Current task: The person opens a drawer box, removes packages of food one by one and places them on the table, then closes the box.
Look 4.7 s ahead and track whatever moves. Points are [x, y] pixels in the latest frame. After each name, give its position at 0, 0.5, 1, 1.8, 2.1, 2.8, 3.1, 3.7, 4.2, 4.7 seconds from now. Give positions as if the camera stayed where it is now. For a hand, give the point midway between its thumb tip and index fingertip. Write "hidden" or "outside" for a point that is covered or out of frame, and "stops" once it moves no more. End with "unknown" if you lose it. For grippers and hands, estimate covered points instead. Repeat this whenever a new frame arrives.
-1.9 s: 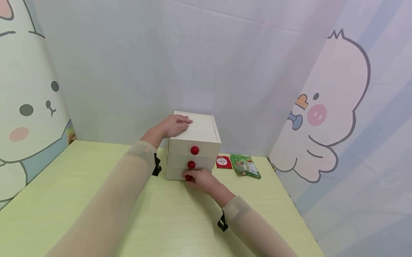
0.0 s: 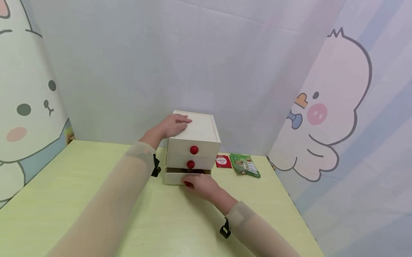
cream bottom drawer with red knob: [180, 177] [180, 182] [180, 184] [181, 187] [181, 188] [181, 193] [180, 194] [180, 196] stops
right hand: [184, 189] [184, 195] [183, 199] [182, 204] [181, 208] [180, 216] [180, 219] [182, 224] [181, 228] [181, 232]

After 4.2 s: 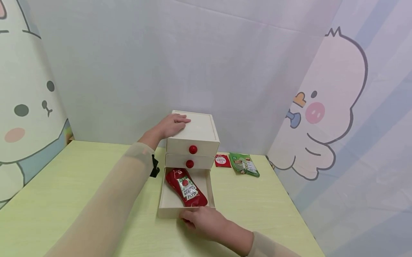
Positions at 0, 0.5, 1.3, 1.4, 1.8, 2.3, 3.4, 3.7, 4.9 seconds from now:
right hand: [181, 227] [181, 232] [183, 235] [183, 235] [184, 216] [185, 190] [182, 199] [182, 196] [187, 195]

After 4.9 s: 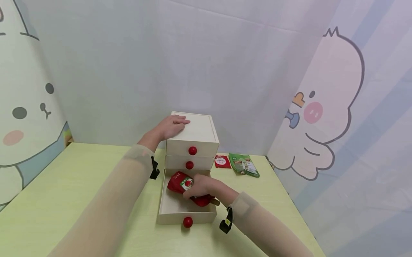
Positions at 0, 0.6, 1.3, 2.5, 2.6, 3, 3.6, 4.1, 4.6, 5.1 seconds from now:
cream bottom drawer with red knob: [182, 201] [182, 201] [182, 201] [182, 201] [182, 201] [182, 201] [182, 201] [182, 201] [182, 201] [191, 197]
red Heinz ketchup pouch: [191, 188] [201, 191] [232, 189] [234, 183] stops
right hand: [188, 196] [198, 195] [227, 192] [232, 184] [232, 184] [232, 181] [217, 181] [196, 205] [186, 239] [183, 235]

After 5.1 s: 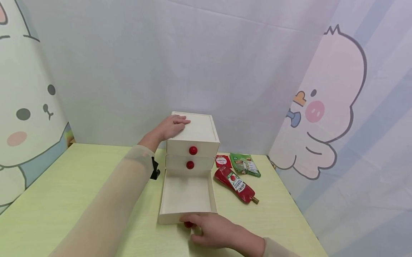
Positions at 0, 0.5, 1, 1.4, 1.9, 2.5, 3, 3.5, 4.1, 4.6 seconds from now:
cream bottom drawer with red knob: [187, 197] [187, 196] [186, 195] [185, 194] [186, 188] [186, 183] [184, 179] [180, 177] stops
right hand: [184, 234] [184, 228] [183, 227] [181, 225] [182, 212] [182, 201] [184, 192] [184, 185] [183, 182] [183, 181]

